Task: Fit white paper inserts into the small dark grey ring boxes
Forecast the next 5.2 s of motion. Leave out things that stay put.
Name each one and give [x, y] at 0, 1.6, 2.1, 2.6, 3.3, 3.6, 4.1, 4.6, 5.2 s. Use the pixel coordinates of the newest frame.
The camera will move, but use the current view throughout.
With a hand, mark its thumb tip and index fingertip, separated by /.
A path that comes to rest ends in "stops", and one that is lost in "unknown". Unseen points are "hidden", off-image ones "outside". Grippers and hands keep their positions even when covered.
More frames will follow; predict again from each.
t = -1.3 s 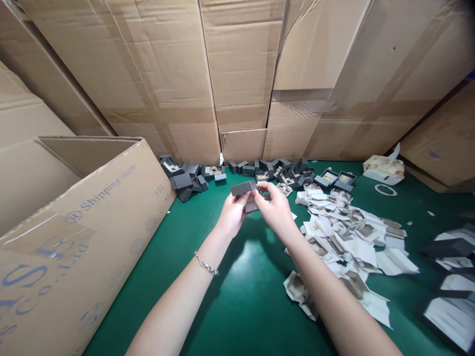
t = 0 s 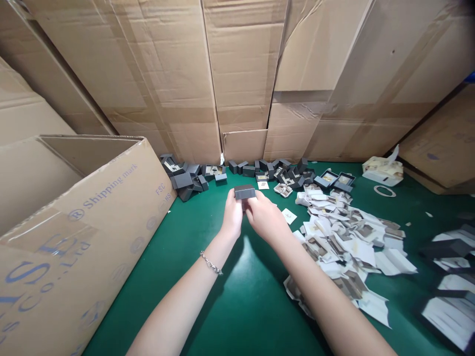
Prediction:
dark grey ring box: [245, 196] [250, 196] [251, 196] [248, 194] [245, 190] [246, 191] [251, 194] [251, 194] [257, 201]
white paper insert: hidden hidden hidden [287, 217] [280, 212] [276, 186] [272, 186] [269, 185] [262, 189]
left hand: [245, 192]/[246, 190] [255, 192]/[255, 191] [255, 190]/[255, 190] [251, 199]/[252, 190] [249, 193]/[247, 184] [251, 194]/[249, 186] [255, 197]/[256, 191] [254, 196]/[256, 190] [263, 203]/[258, 194]
right hand: [249, 205]/[244, 202] [256, 194]/[254, 193] [254, 194]/[252, 196] [278, 192]/[275, 190] [280, 209]/[280, 209] [275, 186]/[276, 185] [278, 180]/[277, 183] [272, 187]/[273, 174] [270, 190]/[264, 185]

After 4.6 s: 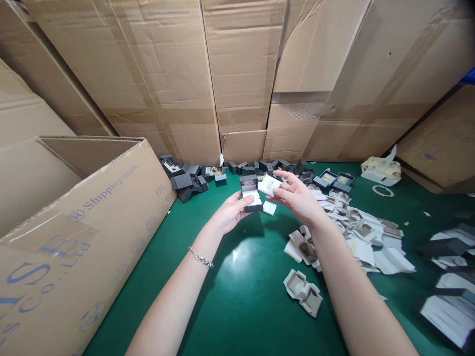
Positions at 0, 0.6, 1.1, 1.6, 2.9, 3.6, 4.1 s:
dark grey ring box: [251, 194] [256, 201] [256, 201] [266, 206] hidden [421, 213] [421, 213]
white paper insert: [269, 185] [261, 190] [255, 195] [265, 198] hidden hidden hidden
dark grey ring box: [220, 176] [220, 176] [220, 176] [220, 176] [220, 176] [219, 177] [233, 199]
dark grey ring box: [209, 173] [209, 173] [209, 173] [209, 173] [209, 173] [208, 174] [220, 200]
left hand: [254, 196]/[255, 190] [263, 203]/[258, 194] [262, 204]/[258, 196] [274, 213]/[265, 197] [226, 211]/[226, 203] [214, 202]/[212, 195] [220, 215]/[221, 192]
right hand: [272, 187]/[272, 174] [269, 190]/[263, 185] [260, 195]/[253, 193] [267, 192]/[266, 186] unknown

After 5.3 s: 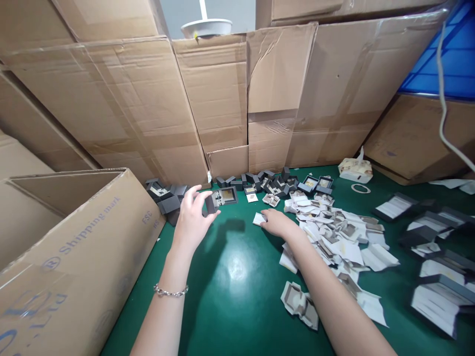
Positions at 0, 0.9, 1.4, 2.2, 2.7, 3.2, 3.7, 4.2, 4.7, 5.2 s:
dark grey ring box: [225, 197] [228, 194] [227, 204] [240, 206] [236, 219] [240, 214] [239, 215] [235, 215] [239, 217] [240, 216]
dark grey ring box: [213, 203] [213, 204] [197, 228] stops
flat white paper insert: [259, 220] [255, 215] [248, 199] [245, 203] [242, 208] [239, 212] [237, 213] [235, 214] [239, 214] [240, 213]
left hand: [216, 208]/[211, 194] [223, 210]/[212, 194] [235, 212]/[223, 197] [248, 215]/[233, 197] [243, 221]/[241, 210] [240, 218]/[243, 208] [247, 221]/[242, 209] [244, 220]/[241, 209] stops
right hand: [263, 223]/[261, 217] [260, 211]/[259, 214] [252, 197]/[257, 201] [253, 203]/[252, 205] [240, 216]/[239, 220] [246, 207]/[242, 211] [245, 210]/[242, 214] [243, 210]/[239, 205] [244, 217]/[238, 209] [246, 221]/[239, 216]

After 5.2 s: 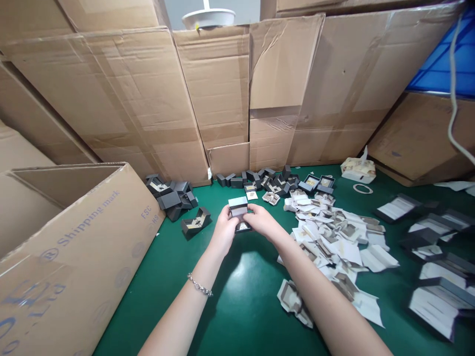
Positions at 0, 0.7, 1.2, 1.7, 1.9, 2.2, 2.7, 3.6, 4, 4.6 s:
dark grey ring box: [239, 214] [238, 215] [236, 219] [236, 221] [236, 219] [230, 206] [248, 213] [225, 209] [231, 212] [239, 225]
flat white paper insert: [239, 211] hidden hidden [238, 221] [239, 220] [232, 207] [247, 212] [226, 207] [232, 211] [239, 222]
folded white paper insert: [271, 198] [271, 198] [271, 198] [271, 198] [271, 198] [271, 198] [271, 198] [271, 198] [262, 204] [262, 204]
left hand: [241, 219]/[240, 205] [243, 210]/[241, 205] [240, 209]/[239, 209] [239, 211]/[237, 214] [241, 210]/[239, 212] [236, 203]/[232, 200] [243, 211]/[245, 202] [234, 212]/[231, 202] [239, 214]/[235, 203] [242, 224]/[239, 215]
right hand: [245, 219]/[238, 213] [244, 216]/[238, 211] [240, 223]/[238, 222] [241, 227]/[242, 226] [240, 219]/[241, 220] [234, 215]/[237, 196] [257, 206]/[247, 197] [262, 214]/[265, 206] [261, 210]/[261, 210] [263, 217]/[261, 212]

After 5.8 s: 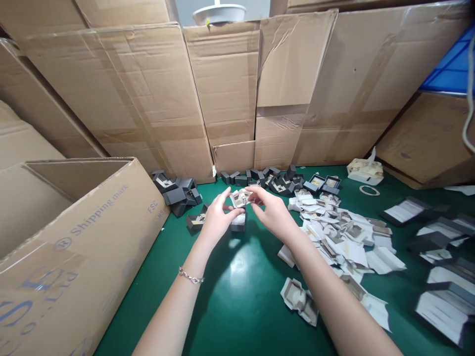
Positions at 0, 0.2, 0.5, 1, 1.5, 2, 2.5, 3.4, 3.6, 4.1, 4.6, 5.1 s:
folded white paper insert: [240, 198] [239, 199] [240, 201] [238, 198] [239, 193] [244, 196] [247, 198] [239, 204] [238, 204] [242, 207] [246, 200] [263, 189]
left hand: [243, 208]/[230, 186] [241, 207]/[233, 190] [243, 211]/[237, 195] [241, 205]/[235, 191] [241, 202]/[236, 190] [243, 201]/[246, 199] [246, 203]/[251, 203] [237, 198]/[246, 199] [232, 195]/[246, 198] [235, 198]/[247, 201] [234, 195]/[245, 201] [246, 223]/[224, 204]
right hand: [254, 203]/[243, 190] [254, 206]/[240, 193] [252, 208]/[237, 193] [254, 205]/[240, 189] [250, 195]/[247, 188] [246, 207]/[241, 187] [251, 207]/[242, 189] [245, 211]/[235, 193] [242, 211]/[235, 193] [246, 214]/[236, 201] [249, 208]/[244, 195] [264, 186]/[260, 185]

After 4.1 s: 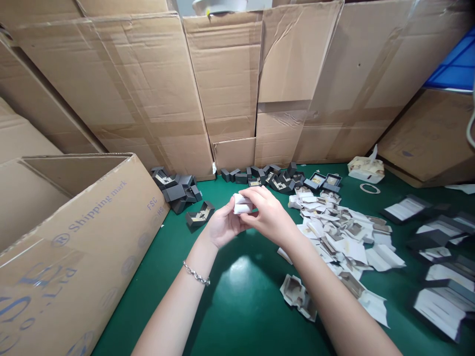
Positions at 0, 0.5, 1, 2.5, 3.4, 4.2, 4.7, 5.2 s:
dark grey ring box: [237, 220] [237, 220] [238, 211] [239, 199] [239, 201] [236, 201] [236, 204] [234, 185]
folded white paper insert: [243, 204] [248, 197] [265, 186] [245, 194] [244, 195] [247, 198] [246, 199] [236, 189]
left hand: [235, 195]/[247, 198] [234, 192]/[246, 198] [246, 220]/[224, 201] [246, 206]/[227, 182] [247, 206]/[229, 181] [247, 207]/[229, 181] [246, 207]/[232, 180] [243, 201]/[212, 172]
right hand: [246, 211]/[236, 198] [249, 205]/[244, 192] [264, 183]/[261, 182] [241, 202]/[244, 189] [245, 198]/[241, 186] [245, 202]/[237, 192] [243, 202]/[236, 191] [256, 195]/[258, 180]

